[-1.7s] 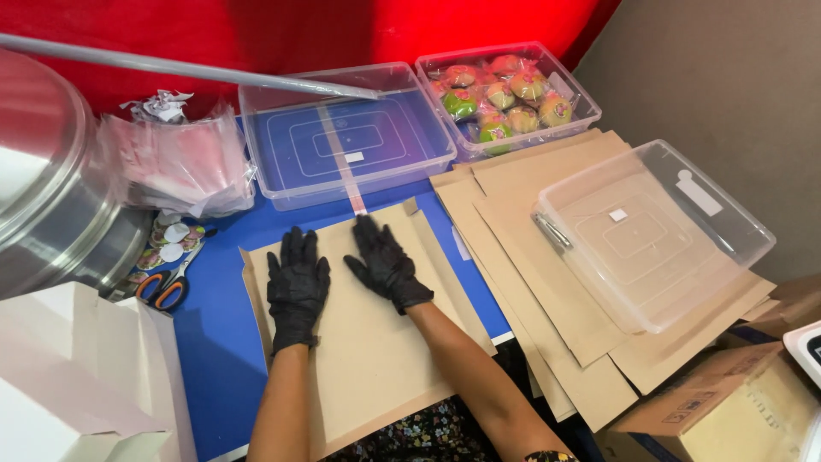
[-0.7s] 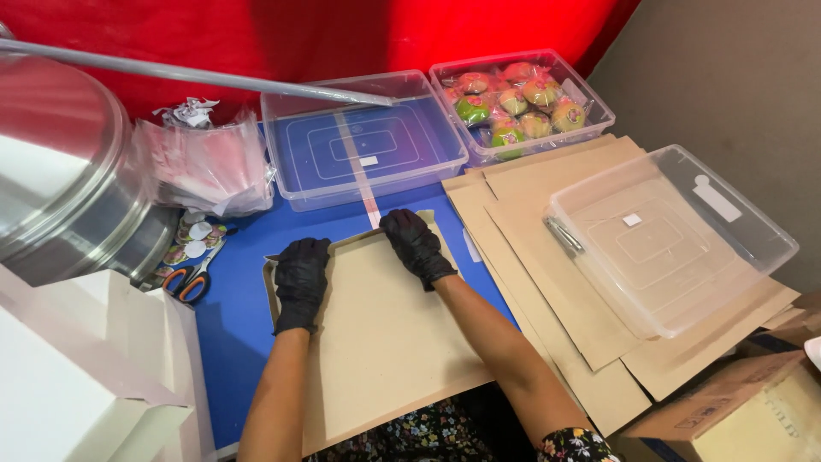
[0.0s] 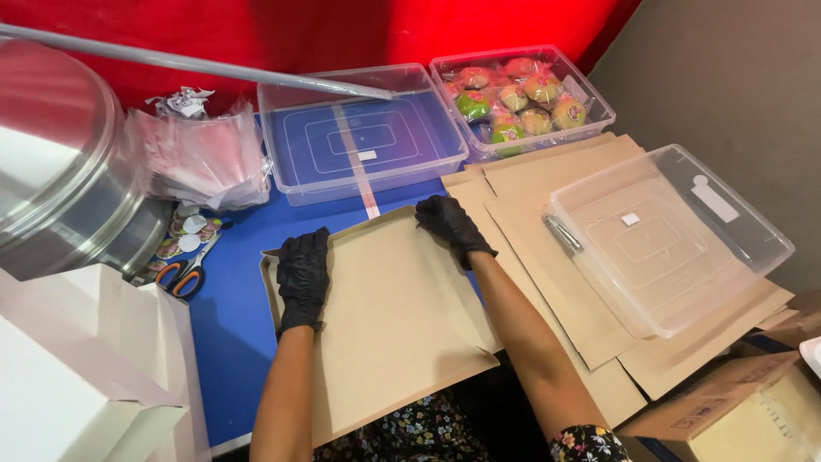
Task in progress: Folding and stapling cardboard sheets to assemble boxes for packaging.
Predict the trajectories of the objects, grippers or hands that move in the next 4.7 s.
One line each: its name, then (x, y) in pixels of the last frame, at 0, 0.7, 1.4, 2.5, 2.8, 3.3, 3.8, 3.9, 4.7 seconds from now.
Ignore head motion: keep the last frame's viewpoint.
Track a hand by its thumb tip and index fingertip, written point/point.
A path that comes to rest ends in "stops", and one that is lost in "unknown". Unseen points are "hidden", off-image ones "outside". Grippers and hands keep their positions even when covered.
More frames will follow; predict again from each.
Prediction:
brown cardboard box blank: (380, 323) (377, 334) (382, 339) (386, 349) (388, 346) (393, 338) (389, 339) (387, 335) (382, 313)
left hand: (320, 258)/(325, 229) (397, 240)/(399, 224) (428, 239)/(425, 240) (322, 232)/(320, 226) (317, 238)/(311, 236) (316, 238)/(312, 237) (314, 239)/(311, 239) (307, 237)/(306, 236) (290, 230)/(288, 228)
right hand: (415, 219)/(415, 209) (411, 222)/(408, 209) (421, 248)/(419, 238) (333, 236)/(328, 231) (344, 263)/(338, 240) (457, 254)/(453, 232) (438, 246)/(449, 240) (432, 241)/(442, 233) (414, 216)/(418, 201)

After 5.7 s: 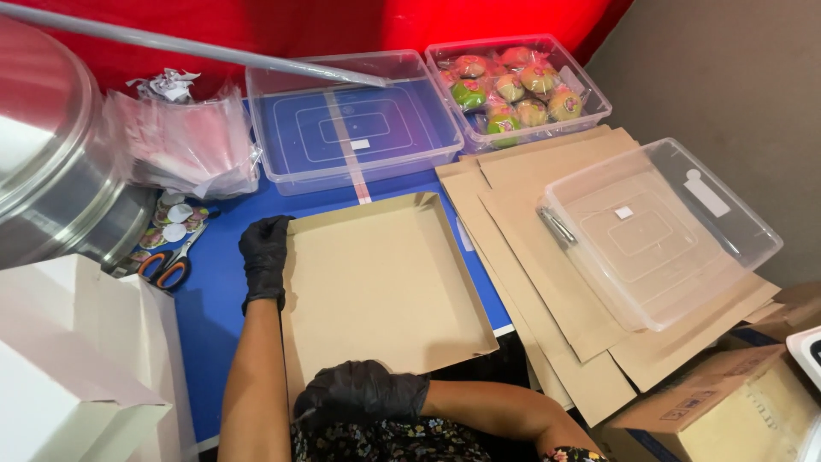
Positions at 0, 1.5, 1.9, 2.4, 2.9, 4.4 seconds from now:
left hand: (289, 217)/(284, 217) (307, 237)/(310, 232) (307, 230)/(309, 219) (282, 206)/(291, 203) (294, 210)/(294, 210) (271, 214)/(269, 201)
right hand: (320, 437)/(297, 394) (407, 214)/(406, 193) (394, 209)/(391, 203) (393, 206)/(394, 199) (308, 250)/(296, 228) (338, 238)/(332, 220)

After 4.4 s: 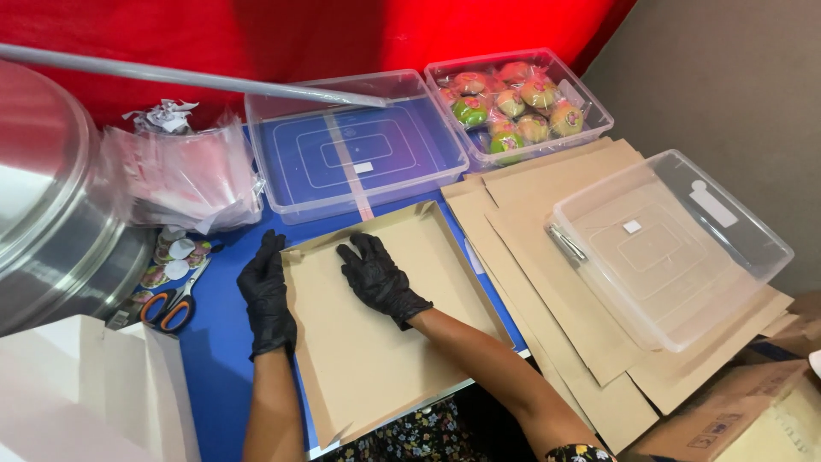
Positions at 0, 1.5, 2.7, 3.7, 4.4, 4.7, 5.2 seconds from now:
brown cardboard box blank: (389, 318) (395, 323) (416, 327) (413, 350) (417, 347) stops
small metal stapler: (567, 243) (567, 243) (321, 260) (331, 263) (360, 310) (369, 315) (369, 315)
left hand: (278, 250)/(276, 237) (297, 258)/(293, 253) (307, 264)/(305, 254) (318, 270)/(313, 262) (317, 263)/(316, 260) stops
right hand: (345, 269)/(338, 250) (589, 241)/(587, 236) (308, 278)/(311, 243) (323, 273)/(325, 245) (338, 308)/(342, 298) (325, 271)/(330, 253) (322, 284)/(321, 257)

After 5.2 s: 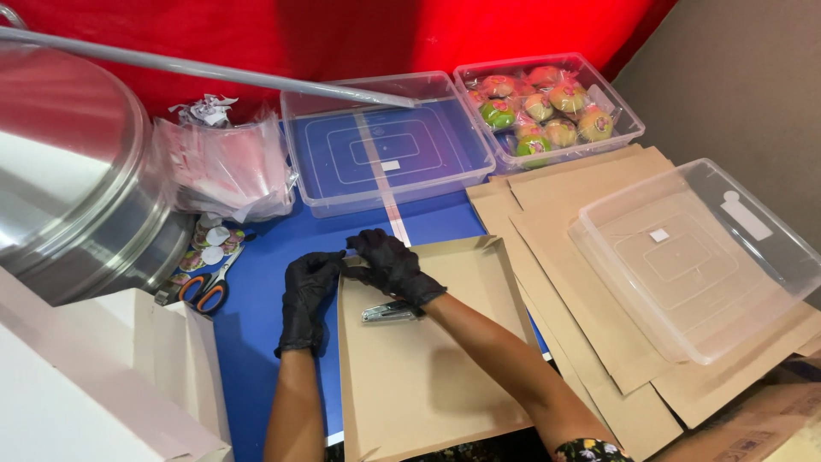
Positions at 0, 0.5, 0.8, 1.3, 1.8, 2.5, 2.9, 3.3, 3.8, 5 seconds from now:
small metal stapler: (391, 312) (388, 304) (382, 236) (353, 257) (383, 225) (368, 242) (368, 242) (369, 240) (366, 232) (357, 239)
right hand: (347, 279)/(348, 252) (387, 317)/(390, 294) (369, 256)/(373, 229) (347, 266)/(357, 254) (371, 219)/(371, 213) (353, 251)/(351, 243) (349, 249)/(351, 230) (357, 250)/(355, 237) (352, 245)/(349, 224) (346, 255)/(347, 248)

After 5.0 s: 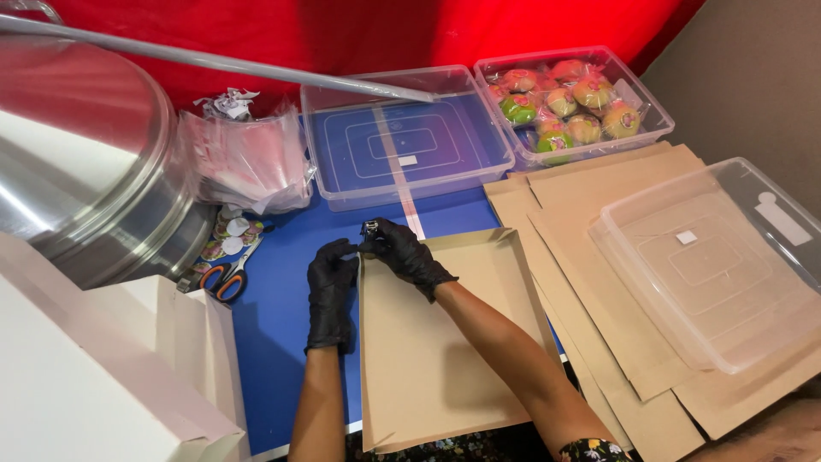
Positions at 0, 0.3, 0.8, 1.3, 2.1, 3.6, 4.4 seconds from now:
brown cardboard box blank: (453, 336) (454, 337) (454, 335) (455, 337) (456, 336) (426, 344) (408, 369)
small metal stapler: (371, 234) (371, 236) (371, 236) (371, 236) (367, 236) (445, 202) (430, 235)
left hand: (356, 256)/(352, 244) (356, 247)/(353, 244) (357, 247)/(352, 247) (358, 248)/(354, 247) (356, 247)/(355, 248) (335, 274)/(338, 261) (430, 248)/(426, 242)
right hand: (359, 250)/(361, 243) (357, 250)/(359, 243) (358, 251)/(359, 238) (356, 254)/(356, 239) (353, 250)/(355, 241) (435, 190)/(437, 196) (425, 247)/(427, 238)

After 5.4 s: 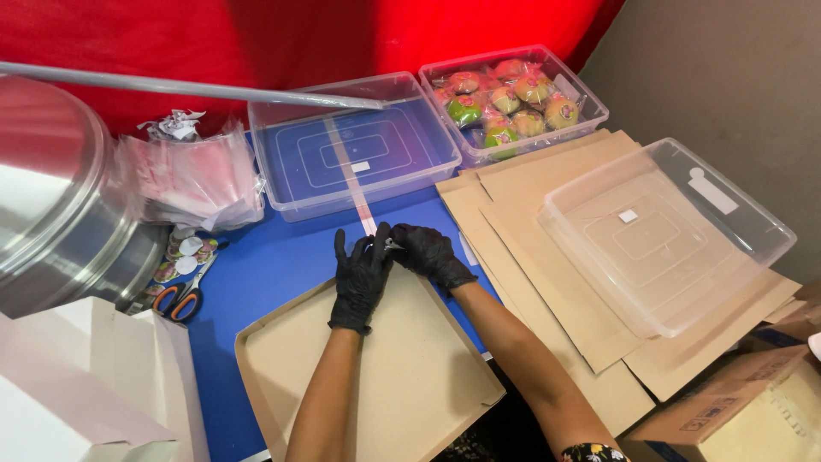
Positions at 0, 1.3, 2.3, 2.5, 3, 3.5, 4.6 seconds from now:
brown cardboard box blank: (369, 366) (368, 368) (371, 371) (371, 372) (370, 371) (361, 370) (402, 326)
small metal stapler: (393, 244) (422, 218) (393, 234) (392, 235) (388, 237) (393, 235) (459, 207)
left hand: (389, 254)/(383, 224) (384, 254)/(381, 228) (386, 252)/(381, 244) (387, 256)/(383, 245) (396, 257)/(376, 232) (397, 246)/(383, 229) (312, 248)/(314, 233)
right hand: (387, 252)/(391, 236) (418, 216)/(416, 202) (384, 256)/(379, 243) (382, 258)/(377, 245) (380, 249)/(380, 238) (371, 251)/(380, 239) (444, 221)/(452, 210)

